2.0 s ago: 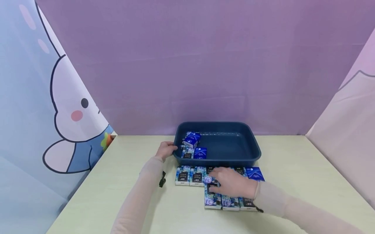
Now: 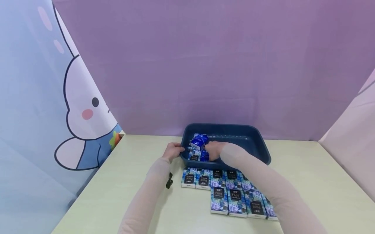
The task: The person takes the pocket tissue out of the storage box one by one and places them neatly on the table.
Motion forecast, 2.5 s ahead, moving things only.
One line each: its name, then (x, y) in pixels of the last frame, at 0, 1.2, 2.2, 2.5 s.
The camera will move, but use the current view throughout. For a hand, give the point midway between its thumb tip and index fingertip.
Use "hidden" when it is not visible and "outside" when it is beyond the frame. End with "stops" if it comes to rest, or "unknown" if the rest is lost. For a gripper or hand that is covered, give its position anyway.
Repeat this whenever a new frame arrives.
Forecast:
dark blue tissue pack: (204, 156) (205, 156) (210, 153) (212, 151)

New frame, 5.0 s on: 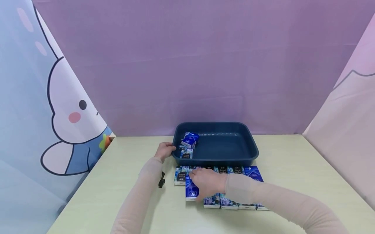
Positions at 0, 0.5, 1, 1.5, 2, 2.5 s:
dark blue tissue pack: (192, 189) (192, 194) (194, 196) stops
right hand: (191, 189) (191, 194) (191, 195) (193, 197) (193, 197) (190, 180)

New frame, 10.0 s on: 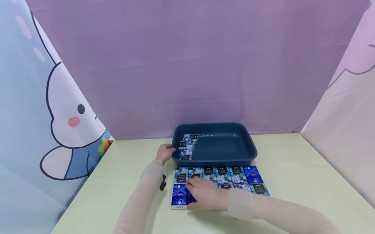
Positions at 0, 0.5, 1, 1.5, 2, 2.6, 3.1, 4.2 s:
left hand: (172, 147) (171, 145) (174, 146) (182, 155) (183, 153) (186, 152) stops
right hand: (185, 197) (213, 170) (247, 144) stops

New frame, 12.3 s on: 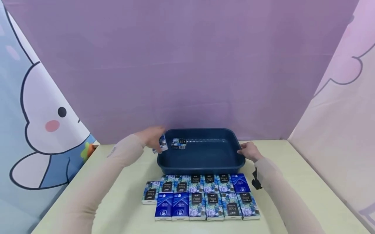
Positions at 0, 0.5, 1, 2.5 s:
floral tissue pack: (161, 144) (146, 157) (140, 176) (139, 193)
left hand: (163, 140) (147, 157) (140, 177) (139, 193)

